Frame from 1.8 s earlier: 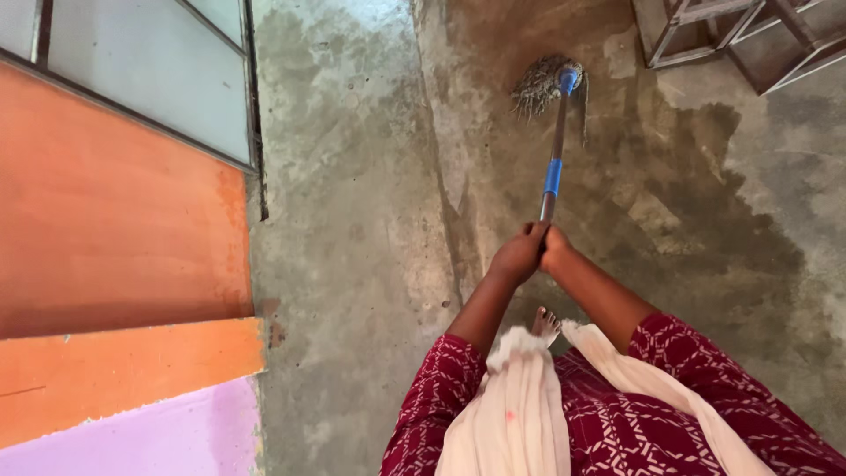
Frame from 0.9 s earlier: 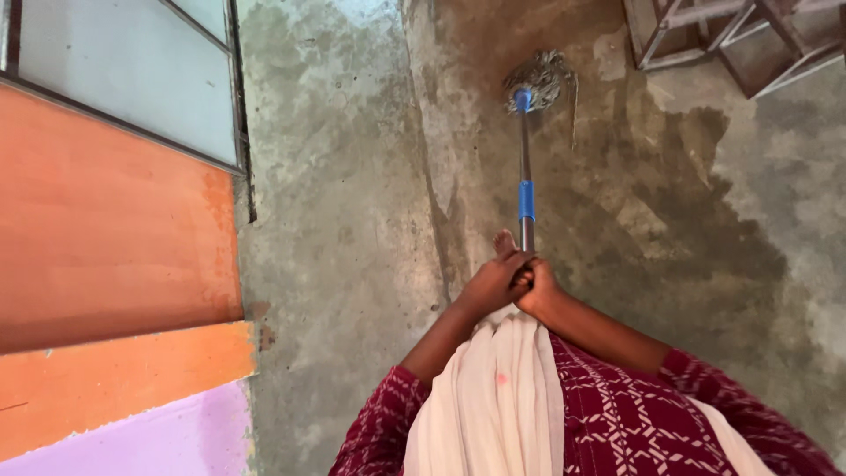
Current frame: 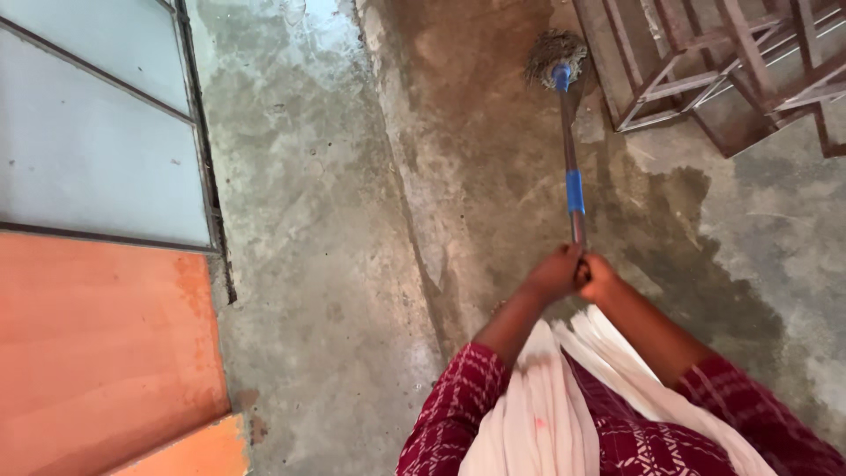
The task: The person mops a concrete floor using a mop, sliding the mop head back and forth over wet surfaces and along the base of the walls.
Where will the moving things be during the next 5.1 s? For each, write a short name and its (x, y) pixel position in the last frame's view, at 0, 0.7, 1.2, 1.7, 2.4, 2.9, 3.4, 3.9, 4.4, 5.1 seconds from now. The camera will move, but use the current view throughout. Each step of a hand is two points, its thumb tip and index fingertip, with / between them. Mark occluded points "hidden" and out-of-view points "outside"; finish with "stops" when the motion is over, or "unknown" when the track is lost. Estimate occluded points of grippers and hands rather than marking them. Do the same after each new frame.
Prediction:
left hand: (586, 271)/(583, 246) outside (644, 462)/(640, 421) (621, 313)/(610, 287) outside outside (666, 373)/(645, 353) outside/(639, 455) outside (672, 410)/(656, 372)
right hand: (569, 242)/(573, 248) (651, 474)/outside (616, 394)/(622, 401) (598, 279)/(605, 288) outside outside (630, 334)/(626, 345) (610, 417)/(619, 435) outside (639, 354)/(642, 360)

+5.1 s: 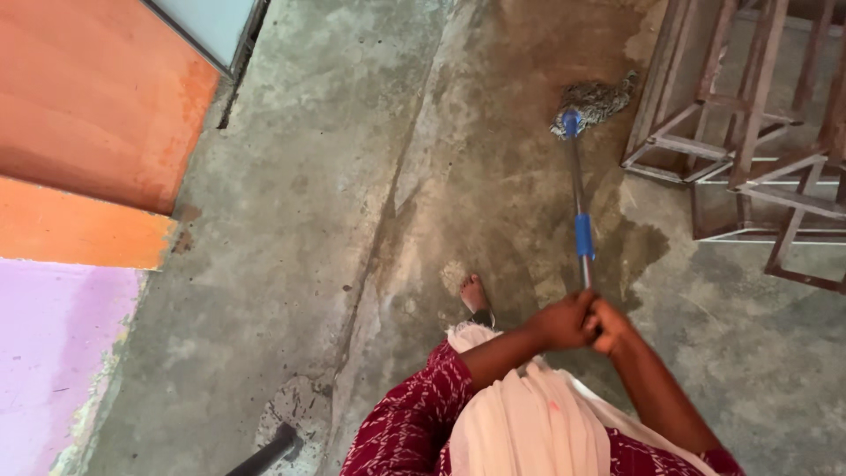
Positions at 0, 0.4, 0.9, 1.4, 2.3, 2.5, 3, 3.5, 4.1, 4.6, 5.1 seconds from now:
left hand: (594, 323)/(596, 297) (603, 375)/(601, 338) (589, 469)/(590, 429) (574, 417)/(568, 381) (554, 339)/(551, 309) (566, 398)/(564, 357) (553, 382)/(552, 344) (543, 284)/(544, 260) (553, 402)/(541, 371) (545, 356)/(536, 328) (515, 298)/(508, 273)
right hand: (578, 296)/(579, 300) (584, 334)/(587, 325) (566, 399)/(562, 387) (550, 367)/(556, 367) (538, 306)/(540, 307) (552, 356)/(551, 356) (539, 333)/(535, 334) (526, 252)/(525, 253) (541, 358)/(538, 366) (527, 316)/(525, 328) (494, 276)/(498, 282)

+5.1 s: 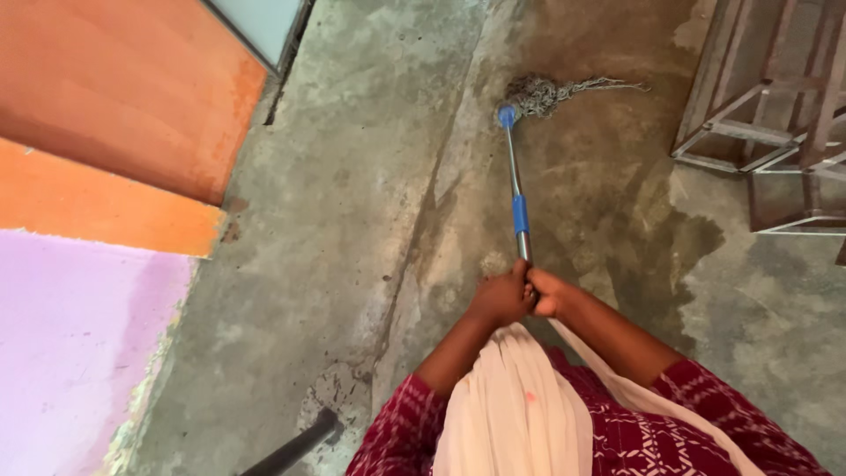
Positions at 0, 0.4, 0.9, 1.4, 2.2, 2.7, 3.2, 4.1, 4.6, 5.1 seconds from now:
left hand: (532, 290)/(526, 265) (539, 386)/(529, 355) (561, 335)/(553, 316) (556, 242)/(552, 222) (577, 378)/(568, 348) (580, 261)/(576, 240) (574, 282)/(571, 254) (569, 341)/(563, 309) (556, 246)/(554, 227) (577, 420)/(571, 389)
right hand: (516, 271)/(519, 277) (515, 353)/(525, 361) (548, 302)/(538, 307) (538, 208)/(531, 219) (560, 339)/(559, 350) (562, 234)/(553, 244) (553, 253)/(558, 258) (547, 302)/(551, 313) (537, 221)/(542, 229) (569, 448)/(554, 413)

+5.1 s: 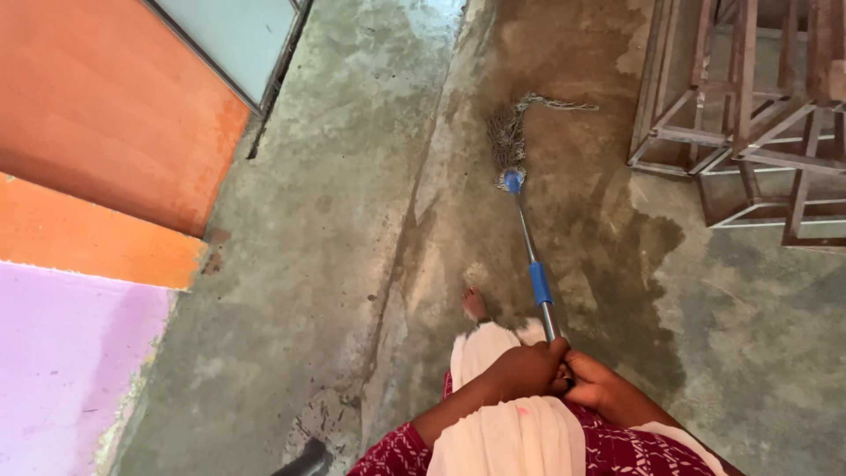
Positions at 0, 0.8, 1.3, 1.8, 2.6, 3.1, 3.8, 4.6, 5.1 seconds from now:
left hand: (564, 377)/(556, 352) (548, 248)/(545, 227) (550, 268)/(549, 252) (542, 346)/(534, 325) (546, 281)/(543, 257) (546, 312)/(540, 290) (554, 341)/(545, 319) (540, 287)/(533, 270) (564, 350)/(555, 328)
right hand: (557, 392)/(542, 367) (529, 219)/(536, 230) (526, 239)/(522, 242) (530, 356)/(515, 333) (523, 250)/(525, 257) (535, 316)/(524, 295) (547, 320)/(543, 328) (517, 266)/(513, 268) (553, 357)/(543, 338)

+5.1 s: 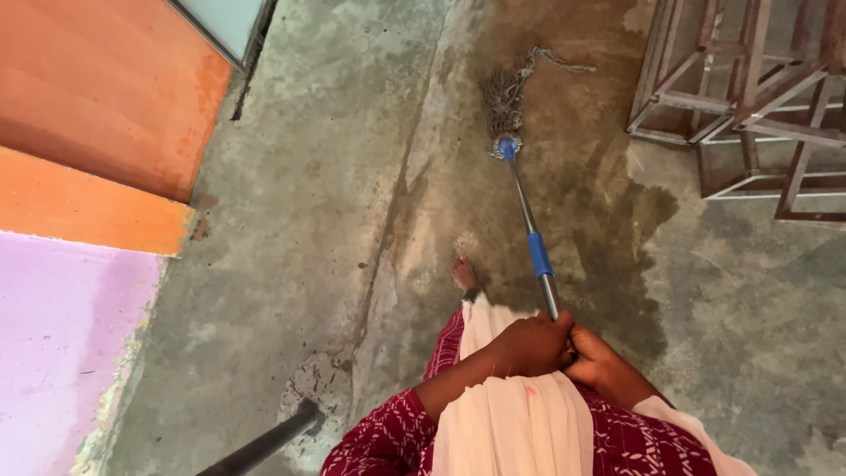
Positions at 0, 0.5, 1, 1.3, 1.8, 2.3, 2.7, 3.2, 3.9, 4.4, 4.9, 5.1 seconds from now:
left hand: (569, 356)/(561, 332) (550, 292)/(545, 267) (548, 257)/(547, 236) (546, 315)/(536, 290) (550, 354)/(544, 333) (538, 321)/(539, 291) (515, 245)/(511, 225) (564, 307)/(554, 267) (546, 299)/(542, 259) (533, 213)/(532, 187) (549, 347)/(551, 307) (547, 360)/(551, 328)
right hand: (558, 363)/(547, 342) (533, 259)/(531, 266) (533, 228)/(529, 233) (527, 287)/(524, 292) (536, 328)/(531, 334) (523, 303)/(520, 301) (501, 222)/(496, 225) (551, 287)/(545, 284) (533, 271)/(528, 268) (516, 194)/(508, 190) (535, 317)/(525, 311) (535, 338)/(523, 324)

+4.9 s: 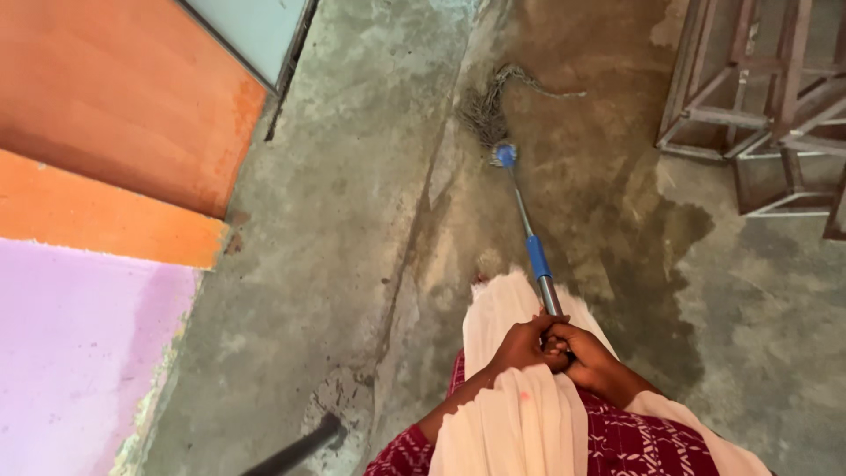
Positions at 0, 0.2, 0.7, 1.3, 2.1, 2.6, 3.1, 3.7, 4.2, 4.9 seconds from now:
left hand: (562, 359)/(564, 319) (560, 372)/(564, 340) (569, 340)/(568, 306) (553, 195)/(554, 179) (557, 361)/(548, 333) (540, 274)/(539, 251) (552, 180)/(551, 159) (522, 360)/(522, 332) (527, 351)/(527, 323) (528, 267)/(528, 249)
right hand: (550, 329)/(540, 323) (549, 350)/(537, 336) (560, 316)/(551, 300) (533, 169)/(533, 173) (545, 320)/(539, 326) (529, 240)/(522, 238) (534, 157)/(525, 158) (516, 331)/(507, 334) (520, 325)/(510, 318) (521, 246)/(511, 247)

